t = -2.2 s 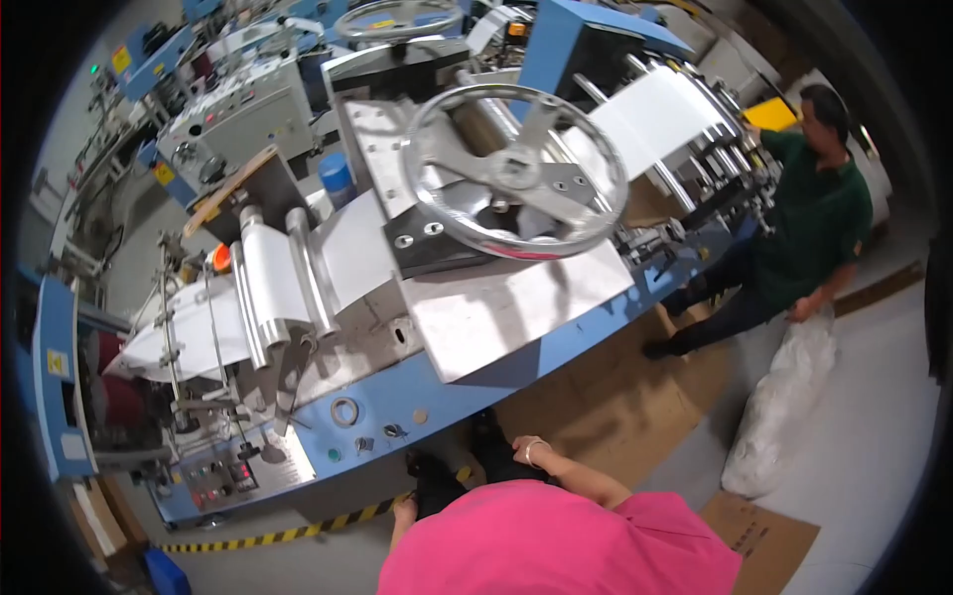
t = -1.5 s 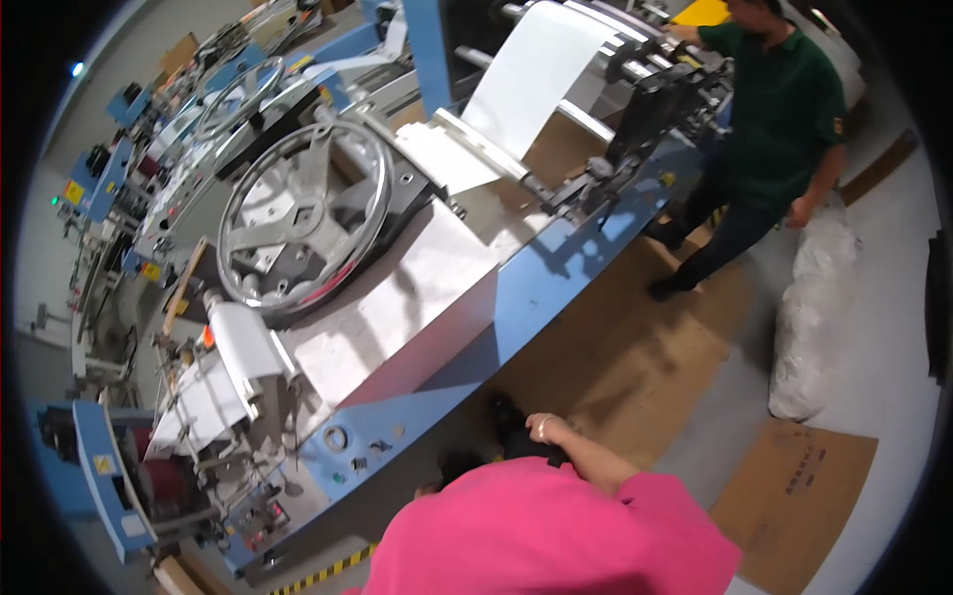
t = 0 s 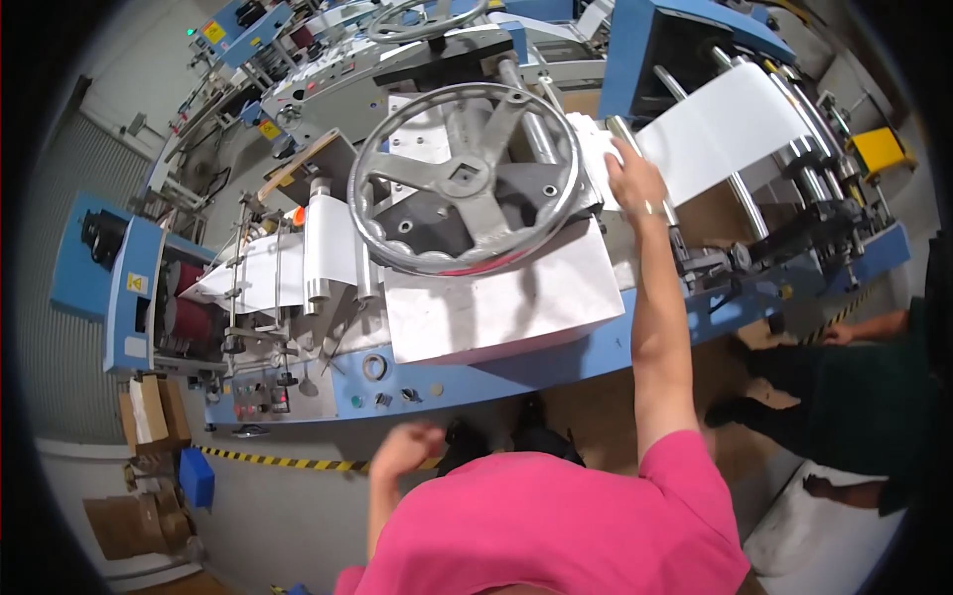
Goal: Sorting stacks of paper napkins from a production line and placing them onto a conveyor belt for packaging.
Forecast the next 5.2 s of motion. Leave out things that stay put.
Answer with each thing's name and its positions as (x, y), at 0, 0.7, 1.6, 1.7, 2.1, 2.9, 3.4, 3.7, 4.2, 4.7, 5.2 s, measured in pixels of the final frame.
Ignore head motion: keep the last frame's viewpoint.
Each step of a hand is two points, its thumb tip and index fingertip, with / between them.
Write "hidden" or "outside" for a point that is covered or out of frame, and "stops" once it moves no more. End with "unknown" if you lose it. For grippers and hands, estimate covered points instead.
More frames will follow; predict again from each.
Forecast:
left hand: (436, 432)/(438, 438) (378, 174)/(393, 156) (329, 371)/(324, 351) (338, 394)/(330, 374) (329, 433)/(320, 405) (287, 454)/(287, 434) (304, 459)/(310, 440) (301, 477)/(306, 458) (290, 504)/(292, 484) (261, 508)/(261, 489) (253, 503)/(252, 488)
right hand: (610, 156)/(616, 142) (670, 283)/(680, 268) (494, 420)/(528, 395) (468, 433)/(529, 400) (297, 435)/(315, 373) (321, 260)/(331, 259) (282, 415)/(314, 391) (275, 459)/(298, 438) (269, 505)/(280, 490) (233, 490)/(239, 477) (208, 484)/(212, 473)

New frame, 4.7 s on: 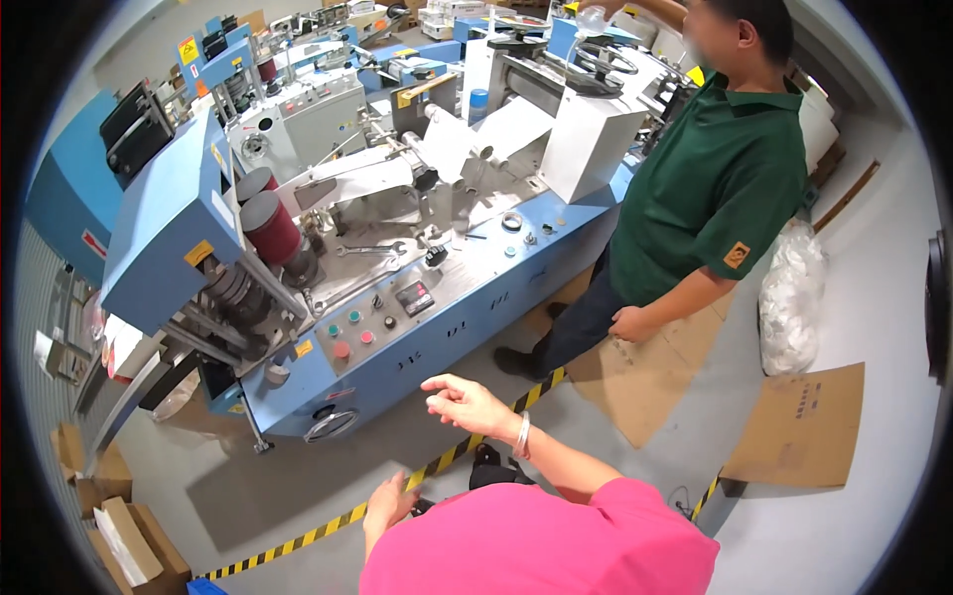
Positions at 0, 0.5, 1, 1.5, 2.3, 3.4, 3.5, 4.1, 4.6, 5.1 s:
left hand: (420, 494)/(403, 473) (379, 530)/(362, 517) (404, 524)/(392, 513) outside (318, 479)/(320, 479) (286, 546)/(293, 549) (284, 548)/(291, 551) (179, 493)/(179, 490) (121, 372)/(110, 348) (112, 375)/(107, 357)
right hand: (431, 403)/(424, 388) (361, 451)/(355, 436) (374, 458)/(367, 444) (313, 504)/(306, 498) (269, 466)/(265, 453) (212, 511)/(212, 505) (211, 513)/(210, 507) (176, 475)/(177, 467) (124, 415)/(120, 408) (127, 395)/(123, 385)

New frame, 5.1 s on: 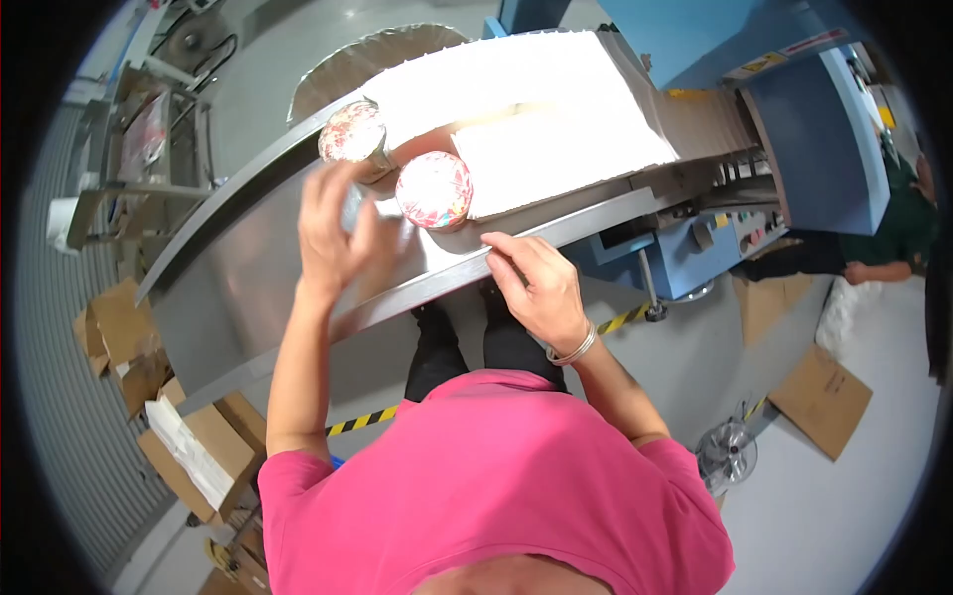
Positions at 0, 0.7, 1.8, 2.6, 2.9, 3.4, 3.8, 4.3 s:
red printed can: (435, 193) (442, 223) (431, 207) stops
left hand: (375, 205)/(374, 160) (444, 266)/(443, 204) (473, 117)/(486, 73) (464, 124)/(478, 84) (476, 124)/(486, 82) (472, 129)/(471, 90) (470, 130)/(470, 94) (472, 130)/(466, 100)
right hand: (496, 258)/(492, 237) (513, 261)/(494, 243) (518, 264)/(516, 235) (532, 105)/(535, 91) (506, 90)/(515, 91) (497, 101)/(516, 101) (496, 107)/(519, 100) (495, 105)/(521, 106)

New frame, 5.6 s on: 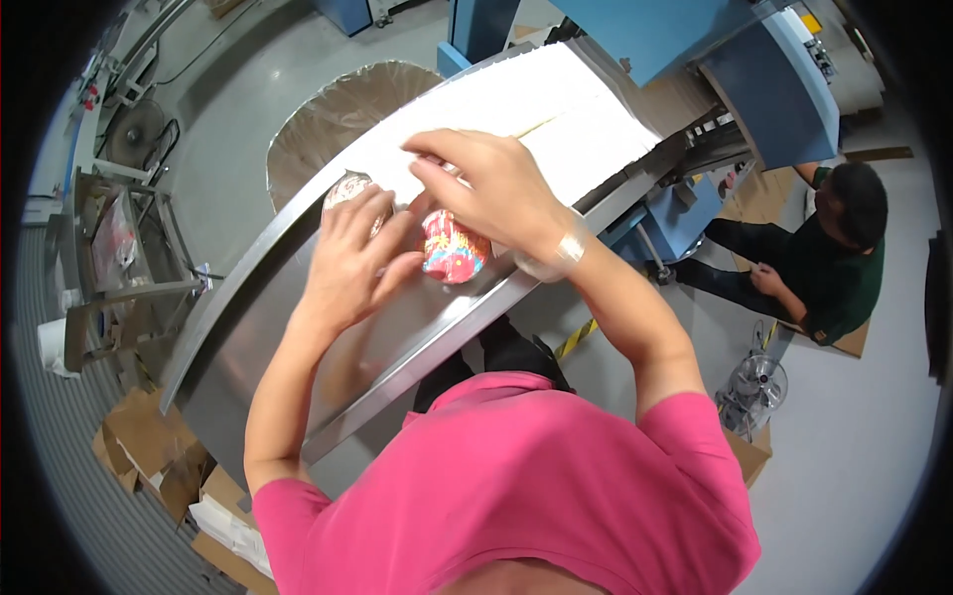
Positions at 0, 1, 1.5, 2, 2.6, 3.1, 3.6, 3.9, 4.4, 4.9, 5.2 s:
red printed can: (454, 248) (449, 258) (427, 259) hidden hidden hidden (471, 288) (473, 288) (474, 301) (448, 247) (448, 247)
foil-topped patterned can: (351, 198) (352, 217) stops
small stack of white paper napkins: hidden hidden hidden hidden (504, 213) (499, 222) (632, 261) (484, 274) hidden hidden hidden
left hand: (418, 260)/(407, 218) (475, 301)/(472, 267) (502, 285)/(516, 248) (511, 287)/(521, 239) (483, 285)/(498, 243) (480, 283)/(492, 246) (475, 265)/(489, 226) (469, 263)/(481, 222) (475, 277)/(486, 222) (559, 241)/(577, 205) (567, 217)/(595, 176)
right hand: (421, 166)/(417, 142) (547, 251)/(537, 230) (559, 244)/(548, 229) (542, 251)/(548, 223) (524, 244)/(534, 219) (508, 246)/(517, 223) (637, 304)/(643, 302) (487, 276)/(483, 274) (495, 302)/(493, 299) (601, 221)/(602, 215) (598, 201)/(601, 192)

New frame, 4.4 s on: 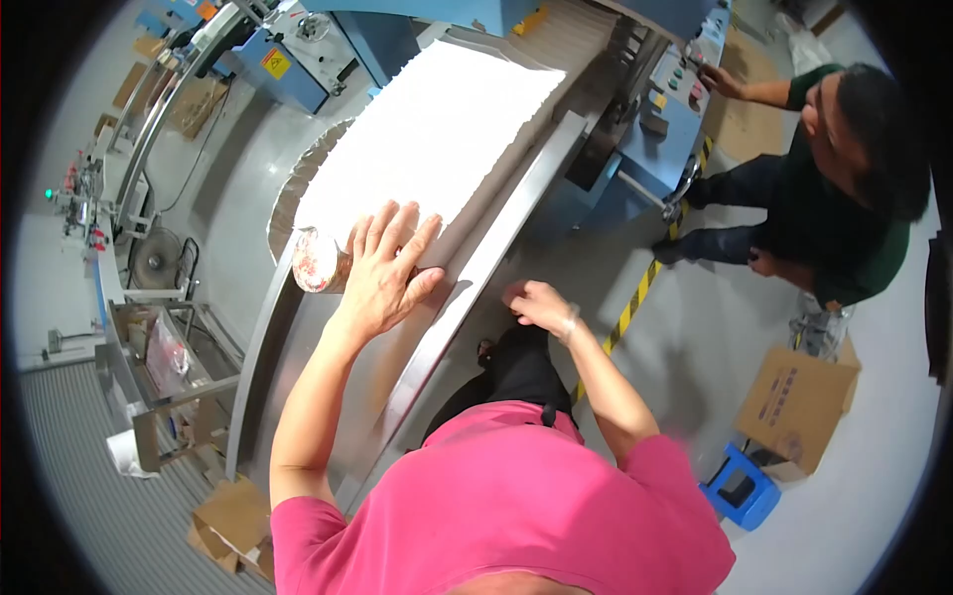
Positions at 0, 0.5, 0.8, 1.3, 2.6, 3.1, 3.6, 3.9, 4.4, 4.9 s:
red printed can: (430, 292) (386, 243) stops
left hand: (441, 273)/(434, 221) (506, 211)/(504, 169) (509, 186)/(513, 136) (507, 189)/(513, 141) (518, 194)/(502, 141) (514, 183)/(493, 149) (508, 175)/(493, 145) (498, 169)/(485, 135) unknown
right hand: (502, 298)/(503, 297) (548, 176)/(551, 171) (537, 159)/(540, 151) (527, 143)/(528, 129) (521, 137)/(513, 132) (517, 156)/(520, 131) (518, 157)/(547, 99) stops

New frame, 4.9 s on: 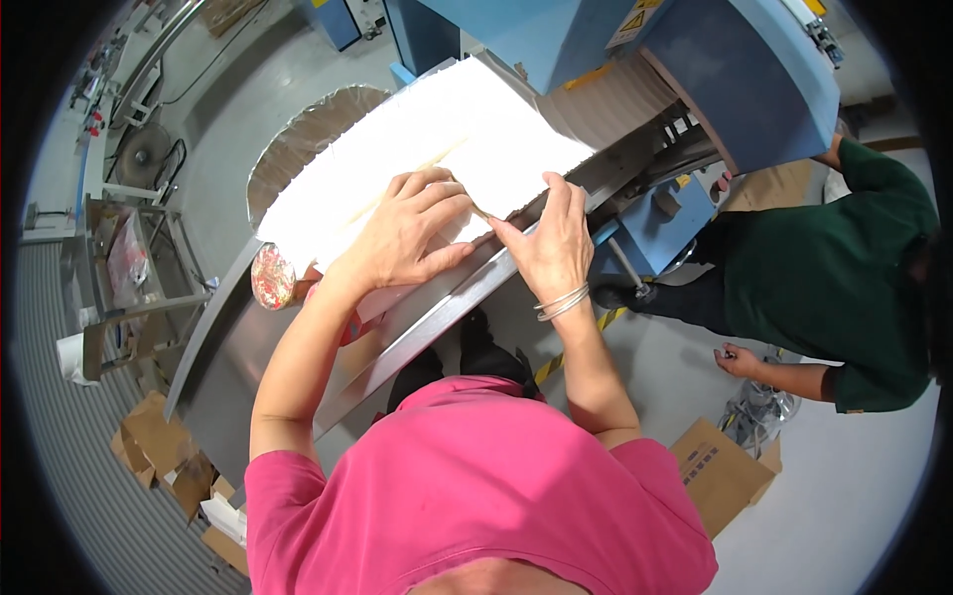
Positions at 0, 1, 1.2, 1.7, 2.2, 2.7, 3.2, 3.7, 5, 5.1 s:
foil-topped patterned can: (277, 277) (277, 277) (277, 277) (277, 277) (284, 295) stops
small stack of white paper napkins: (500, 184) (577, 301) (573, 339) (497, 344) hidden hidden hidden hidden hidden hidden
left hand: (465, 247)/(467, 202) (495, 192)/(497, 181) (507, 181)/(508, 169) (468, 193)/(484, 157) (273, 310)/(267, 283) (372, 176)/(374, 144) (411, 162)/(412, 123) (425, 164)/(426, 119) (420, 157)/(410, 134) (421, 153)/(412, 133)
right hand: (501, 224)/(553, 174) (571, 349)/(624, 324) (567, 375)/(611, 359) (500, 351)/(527, 344) (390, 299)/(397, 281) (464, 304)/(468, 298) (436, 118)/(448, 114) (450, 114)/(458, 113) (447, 133)/(475, 95) (449, 134)/(479, 94)

